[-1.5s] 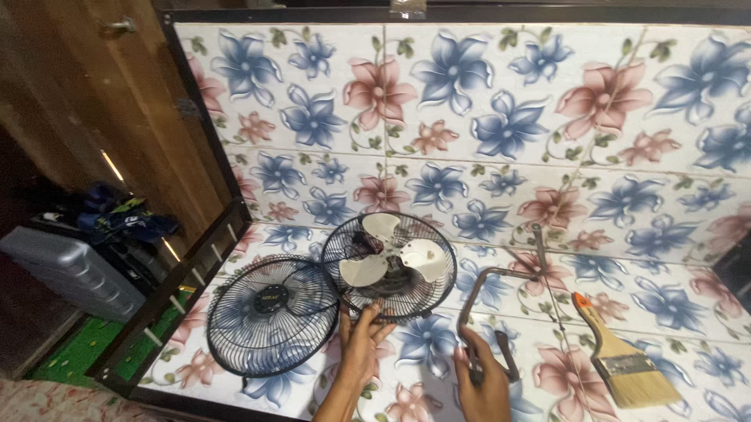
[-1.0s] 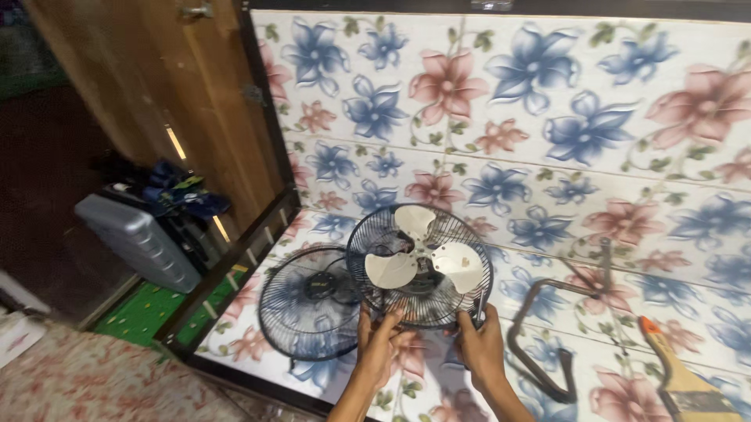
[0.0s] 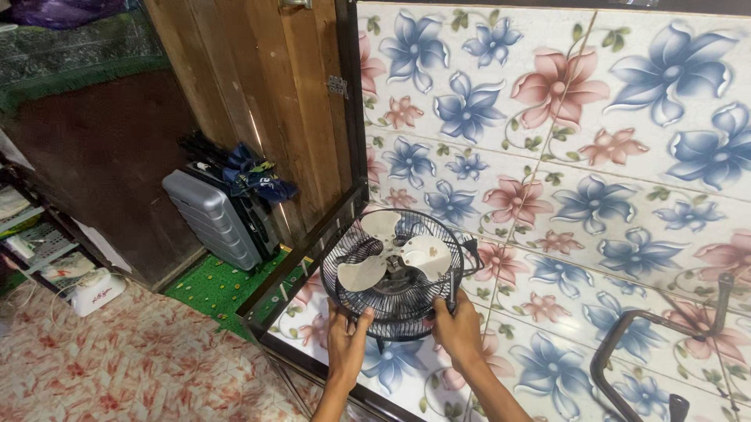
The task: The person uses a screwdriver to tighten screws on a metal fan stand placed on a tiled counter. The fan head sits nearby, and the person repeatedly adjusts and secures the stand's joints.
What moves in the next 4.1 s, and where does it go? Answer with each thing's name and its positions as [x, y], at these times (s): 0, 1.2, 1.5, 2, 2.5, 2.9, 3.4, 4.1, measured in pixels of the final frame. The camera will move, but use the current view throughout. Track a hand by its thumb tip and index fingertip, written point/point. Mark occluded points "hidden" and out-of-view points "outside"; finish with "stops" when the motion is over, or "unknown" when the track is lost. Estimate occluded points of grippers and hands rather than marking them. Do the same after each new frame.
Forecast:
fan head with white blades and black rear cage: [393, 265] [408, 259] stops
bent metal tube fan stand: [640, 314] [640, 314] [640, 314] [617, 306] [570, 300] [570, 301] [572, 317] [572, 350]
black-handled screwdriver: [452, 294] outside outside outside outside outside outside outside
left hand: [370, 312]/[361, 301] [398, 359]/[375, 348] outside/[556, 395] [616, 392]/[601, 390] [532, 343]/[518, 320] [528, 336]/[523, 328] [529, 333]/[524, 330] [525, 317]/[533, 326]
right hand: [438, 297]/[436, 296] [575, 421]/[572, 401] outside outside outside outside/[671, 416] outside outside/[728, 418]

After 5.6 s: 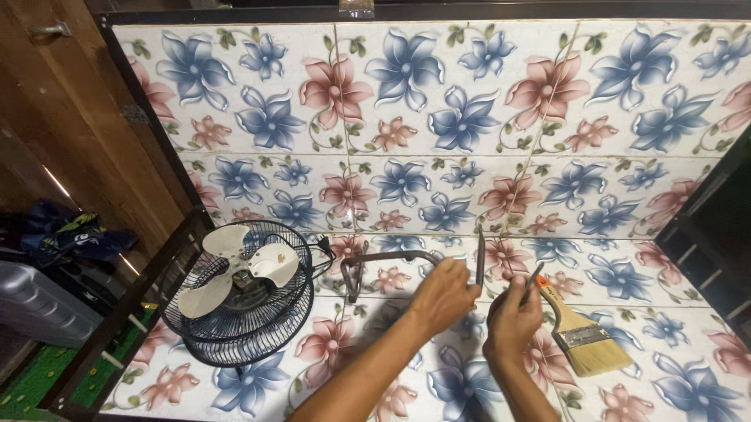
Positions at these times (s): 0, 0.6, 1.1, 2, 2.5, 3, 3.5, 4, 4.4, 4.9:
black-handled screwdriver: [528, 288] [483, 267] [479, 267] [454, 274] [459, 323] [469, 311] [460, 313] [464, 313] [468, 283] [461, 280]
left hand: [468, 301]/[462, 293] [471, 320]/[476, 307] [452, 343]/[459, 340] [427, 268]/[422, 264] [430, 276]/[425, 263] [435, 266]/[425, 265] [438, 263]/[429, 261] [444, 250]/[431, 260] stops
right hand: [514, 276]/[502, 275] [442, 280]/[436, 271] [452, 279]/[444, 266] [452, 284]/[453, 257] [457, 330]/[461, 315] [463, 315]/[470, 307] [454, 315]/[462, 303] [458, 313]/[467, 298] [461, 282]/[465, 276] [464, 279]/[451, 284]

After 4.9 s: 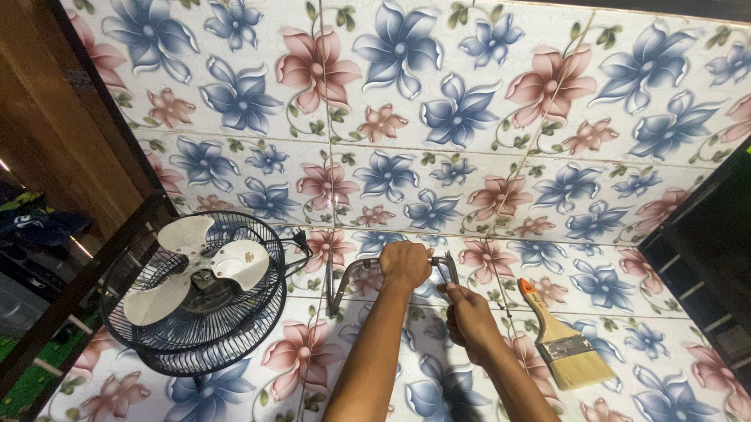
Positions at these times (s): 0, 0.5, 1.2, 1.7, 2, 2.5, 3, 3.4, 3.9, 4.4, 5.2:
left hand: [431, 253]/[418, 262] [431, 253]/[417, 262] [426, 263]/[415, 262] [425, 270]/[426, 221] [426, 270]/[426, 217] [444, 266]/[436, 219] [421, 228]/[406, 199] [423, 231]/[410, 205] [435, 238]/[413, 208] [438, 239]/[413, 211] [426, 242]/[410, 215]

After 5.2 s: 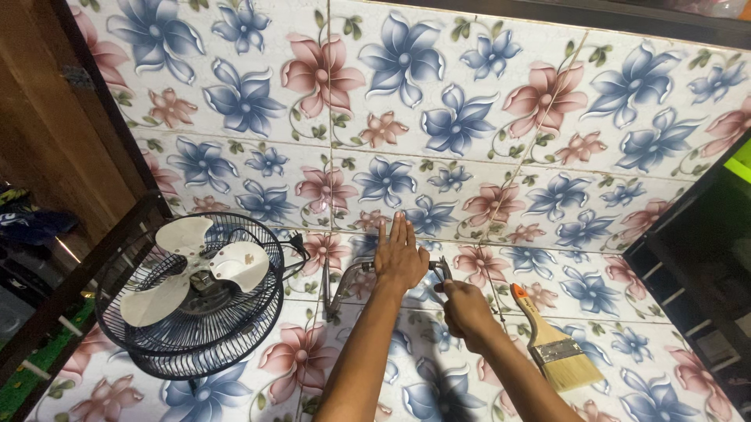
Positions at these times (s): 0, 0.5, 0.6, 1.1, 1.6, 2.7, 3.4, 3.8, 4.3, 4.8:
left hand: [422, 249]/[406, 222] [428, 249]/[406, 222] [427, 249]/[406, 222] [427, 249]/[405, 222] [429, 249]/[404, 222] [431, 250]/[405, 221] [436, 252]/[409, 222] [436, 252]/[408, 221] [436, 252]/[408, 222] [440, 251]/[423, 247]

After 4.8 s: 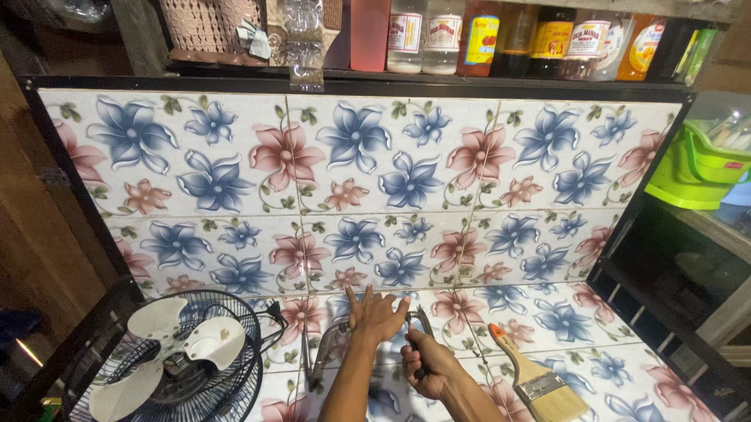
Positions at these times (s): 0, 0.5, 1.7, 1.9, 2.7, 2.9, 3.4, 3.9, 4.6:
left hand: [407, 300]/[392, 298] [411, 302]/[402, 324] [409, 305]/[402, 323] [408, 305]/[401, 322] [409, 303]/[403, 325] [408, 303]/[400, 325] stops
right hand: [411, 328]/[409, 338] [415, 341]/[407, 343] [419, 331]/[413, 345] [425, 342]/[408, 344] [426, 340]/[414, 342] [423, 334]/[423, 337] [426, 340]/[424, 336] [416, 330]/[404, 343] [413, 327]/[412, 343]

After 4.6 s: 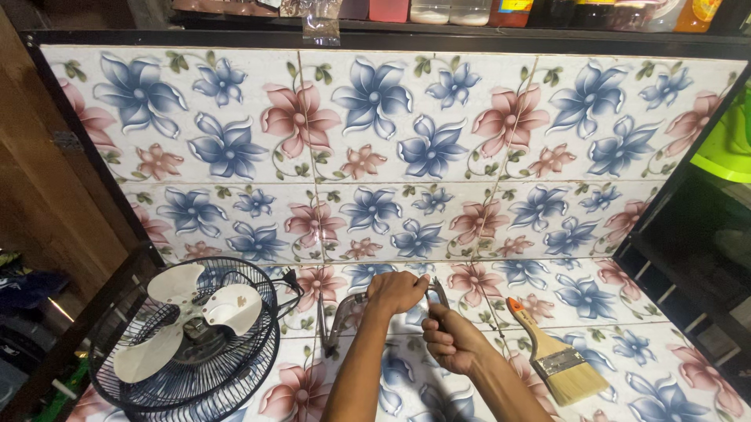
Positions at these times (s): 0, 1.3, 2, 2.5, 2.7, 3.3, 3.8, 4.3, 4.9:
black-handled screwdriver: [432, 311] [432, 314] [434, 315] [434, 311] [435, 313] [454, 298] [438, 292] [467, 332] [511, 353]
left hand: [427, 277]/[417, 293] [427, 277]/[416, 293] [427, 279]/[416, 295] [427, 278]/[415, 295] [427, 278]/[415, 295] [428, 280]/[416, 301] [426, 279]/[419, 300] [425, 281]/[420, 303] [437, 291]/[420, 295]
right hand: [431, 301]/[430, 317] [437, 306]/[433, 324] [440, 313]/[430, 317] [435, 301]/[429, 311] [436, 310]/[425, 315] [433, 302]/[435, 302] [419, 292]/[431, 293] [451, 334]/[462, 332] [507, 360]/[518, 357]

